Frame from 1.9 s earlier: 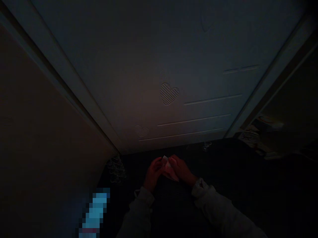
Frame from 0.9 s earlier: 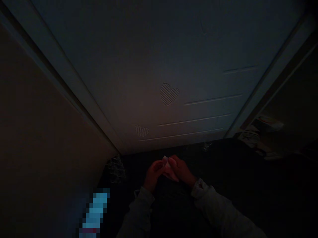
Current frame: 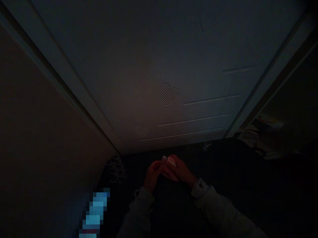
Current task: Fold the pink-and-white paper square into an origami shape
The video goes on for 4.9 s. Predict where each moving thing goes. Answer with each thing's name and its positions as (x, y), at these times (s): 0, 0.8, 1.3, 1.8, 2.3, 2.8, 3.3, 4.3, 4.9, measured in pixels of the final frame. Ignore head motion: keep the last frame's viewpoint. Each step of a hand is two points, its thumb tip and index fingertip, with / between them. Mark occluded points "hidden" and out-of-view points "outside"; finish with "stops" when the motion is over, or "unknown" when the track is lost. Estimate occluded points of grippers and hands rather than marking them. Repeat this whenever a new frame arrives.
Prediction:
right hand: (168, 163)/(168, 161) (169, 161)/(168, 161) (170, 160)/(169, 162) (174, 156)/(171, 159) (167, 163)/(168, 158) (172, 158)/(169, 158) (168, 161)/(168, 158) stops

